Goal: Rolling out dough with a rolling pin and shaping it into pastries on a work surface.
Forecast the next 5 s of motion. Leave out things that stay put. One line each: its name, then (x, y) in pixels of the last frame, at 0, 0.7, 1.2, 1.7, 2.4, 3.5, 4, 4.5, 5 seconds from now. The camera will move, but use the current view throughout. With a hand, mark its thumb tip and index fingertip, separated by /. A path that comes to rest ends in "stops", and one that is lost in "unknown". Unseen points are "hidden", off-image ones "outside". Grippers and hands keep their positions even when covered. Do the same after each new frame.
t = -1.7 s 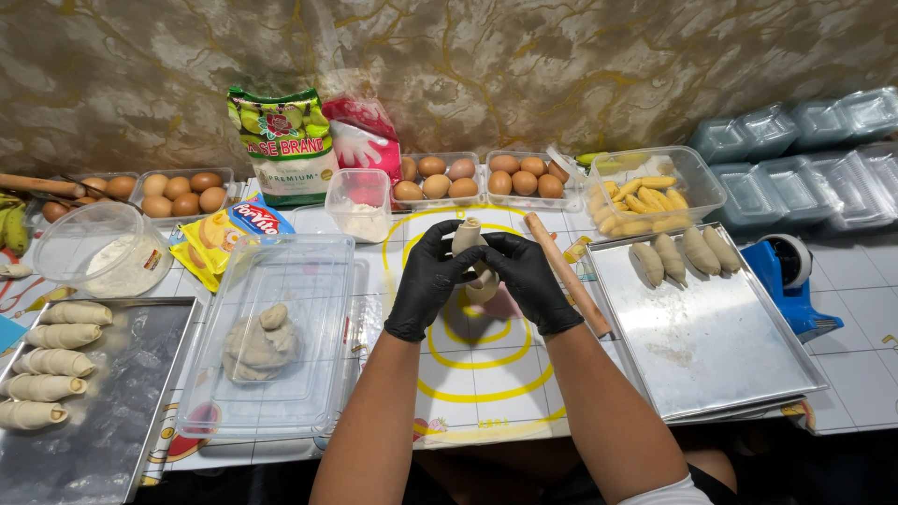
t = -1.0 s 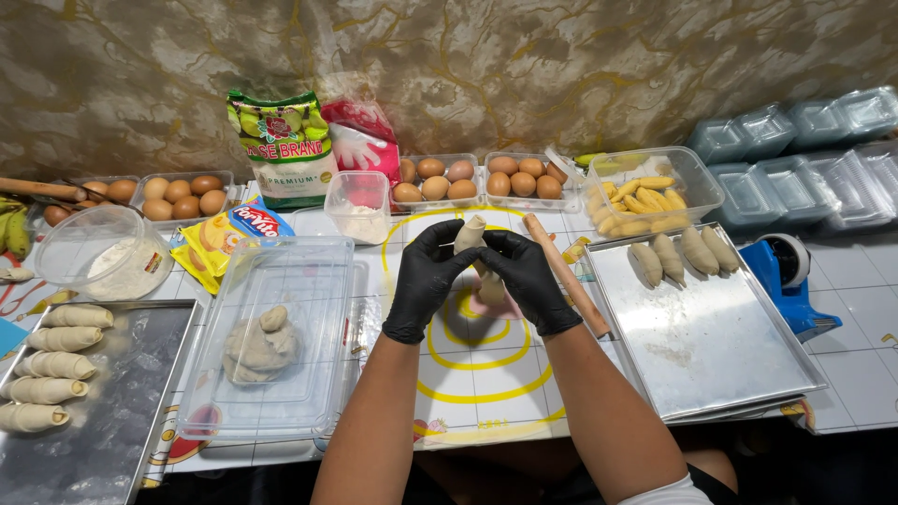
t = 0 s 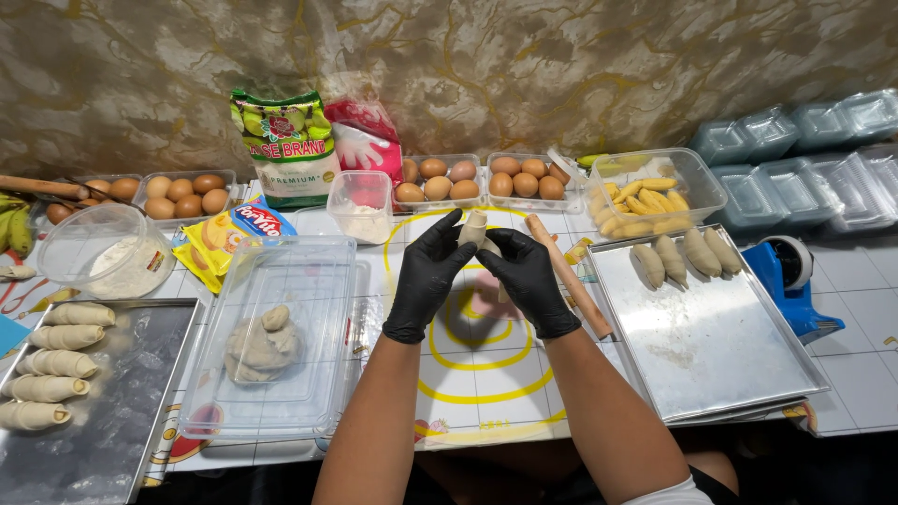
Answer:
dough-wrapped banana pastry: (473, 233) (461, 236) (447, 233) (454, 233) (460, 237) (471, 242) stops
left hand: (477, 246)/(461, 213) (480, 250)/(460, 215) (472, 235)/(448, 211) (472, 241)/(448, 217) (464, 238)/(446, 222) (466, 230)/(472, 240) (461, 229)/(465, 238) (468, 233)/(470, 243) (478, 234)/(475, 233)
right hand: (475, 252)/(482, 232) (471, 259)/(474, 236) (471, 258)/(475, 232) (471, 256)/(484, 221) (469, 257)/(476, 235) (476, 250)/(482, 235) (476, 249)/(482, 228) (478, 245)/(483, 225) (491, 239)/(492, 228)

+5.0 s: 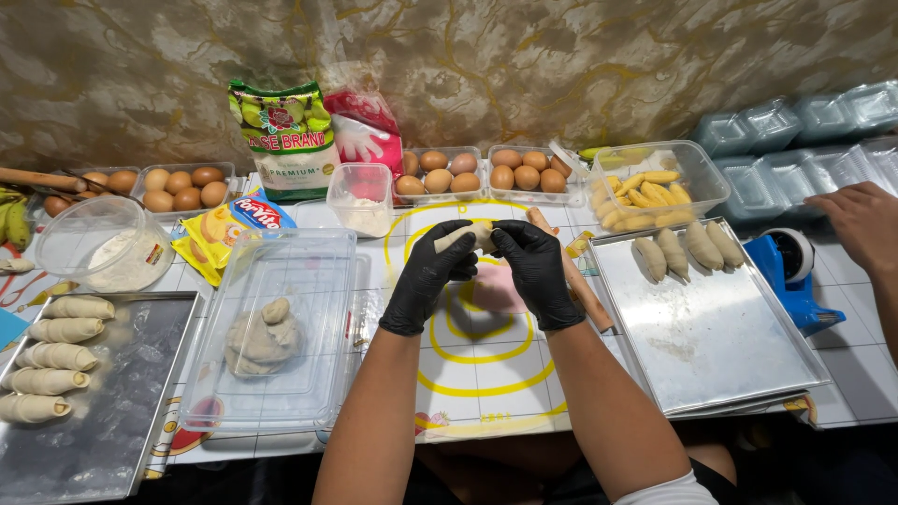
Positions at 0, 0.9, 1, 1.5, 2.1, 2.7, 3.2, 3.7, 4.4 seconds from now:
dough-wrapped banana pastry: (467, 236) (475, 247) (476, 247) (478, 244) (482, 249) (476, 254) (471, 256) (473, 255) (459, 235)
left hand: (481, 226)/(477, 225) (468, 223)/(486, 246) (474, 216)/(497, 242) (467, 227)/(491, 247) (468, 236)/(493, 247) (468, 232)/(487, 258) (485, 247)/(485, 261) (486, 263)/(481, 268) (446, 215)/(473, 219)
right hand: (494, 232)/(494, 221) (495, 231)/(491, 222) (497, 233)/(491, 217) (501, 230)/(491, 214) (503, 225)/(495, 214) (491, 231)/(489, 224) (483, 246)/(479, 220) (483, 253)/(477, 223) (501, 233)/(499, 202)

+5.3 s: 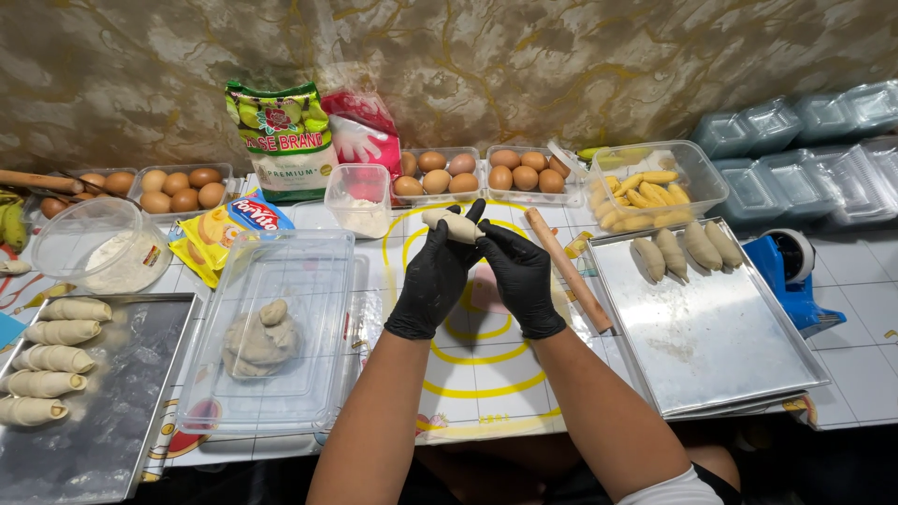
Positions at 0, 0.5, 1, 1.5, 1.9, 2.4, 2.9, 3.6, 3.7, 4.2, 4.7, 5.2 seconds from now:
dough-wrapped banana pastry: (455, 226) (456, 227) (456, 223) (455, 224) (456, 224) (457, 229) (465, 235) (478, 242) (478, 244) (479, 229) (477, 230) (468, 235)
left hand: (442, 216)/(462, 199) (450, 217)/(469, 210) (449, 218)/(466, 218) (446, 215)/(465, 213) (446, 215)/(467, 215) (445, 217)/(472, 228) (449, 217)/(475, 229) (471, 230)/(481, 225) (474, 230)/(488, 232) (465, 222)/(474, 220) (471, 234)/(463, 225) (487, 243)/(469, 212)
right hand: (479, 240)/(485, 223) (479, 242)/(487, 218) (481, 245)/(491, 222) (477, 235)/(479, 217) (479, 239)/(486, 214) (463, 255)/(488, 214) (469, 248)/(481, 223) (484, 244)/(489, 219) (486, 242)/(492, 212) (494, 236)/(508, 201) (480, 241)/(488, 216) (476, 241)/(470, 215)

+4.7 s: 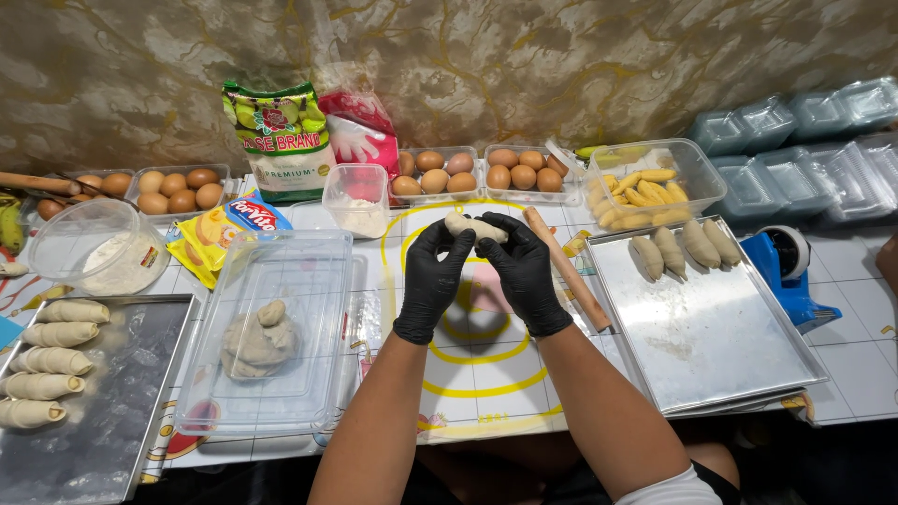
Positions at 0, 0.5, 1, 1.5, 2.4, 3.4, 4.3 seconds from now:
dough-wrapped banana pastry: (476, 229) (467, 233) (471, 251) (477, 256) (471, 260) (459, 231) (472, 227)
left hand: (470, 233)/(462, 224) (486, 242)/(468, 211) (474, 249)/(462, 210) (477, 248)/(468, 207) (495, 272)/(459, 200) (438, 216)/(453, 199) (470, 232)/(457, 211)
right hand: (479, 239)/(487, 215) (475, 239)/(469, 214) (466, 253)/(471, 219) (469, 251)/(467, 234) (482, 240)/(468, 243) (463, 249)/(471, 216) (491, 232)/(490, 213)

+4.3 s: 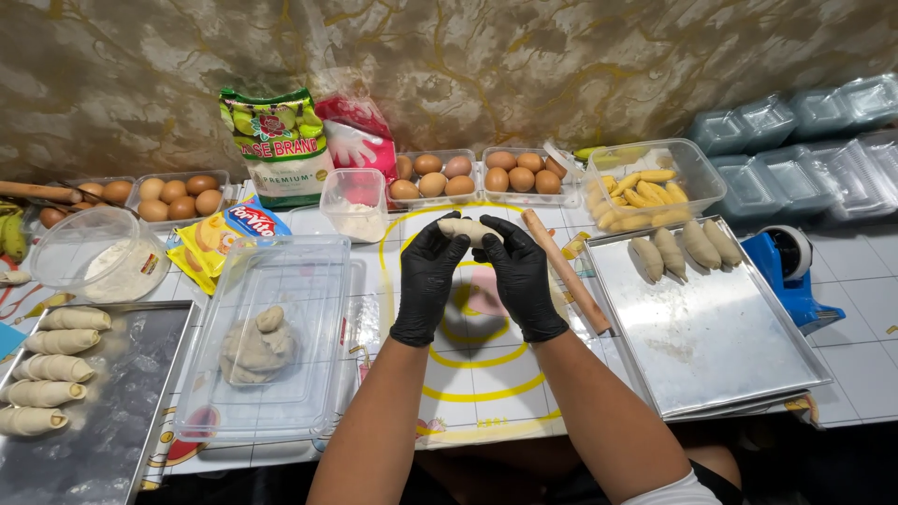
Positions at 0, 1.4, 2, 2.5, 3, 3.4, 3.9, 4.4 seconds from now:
dough-wrapped banana pastry: (469, 231) (539, 222) (618, 264) (611, 270) stops
small dough piece: (269, 318) (269, 318) (269, 318) (269, 318) (274, 323) (300, 310) (444, 316) (445, 323)
left hand: (467, 236)/(454, 215) (450, 235)/(449, 233) (477, 255)/(469, 249) (478, 279)/(468, 257) (273, 330)/(274, 308) (289, 310)/(307, 293) (437, 317)/(445, 297) (440, 323)/(448, 303)
right hand: (487, 236)/(487, 217) (528, 230)/(542, 194) (606, 267)/(624, 249) (565, 316)/(569, 286) (529, 345)/(529, 317) (529, 343)/(527, 314) (489, 302)/(486, 292) (492, 302)/(488, 301)

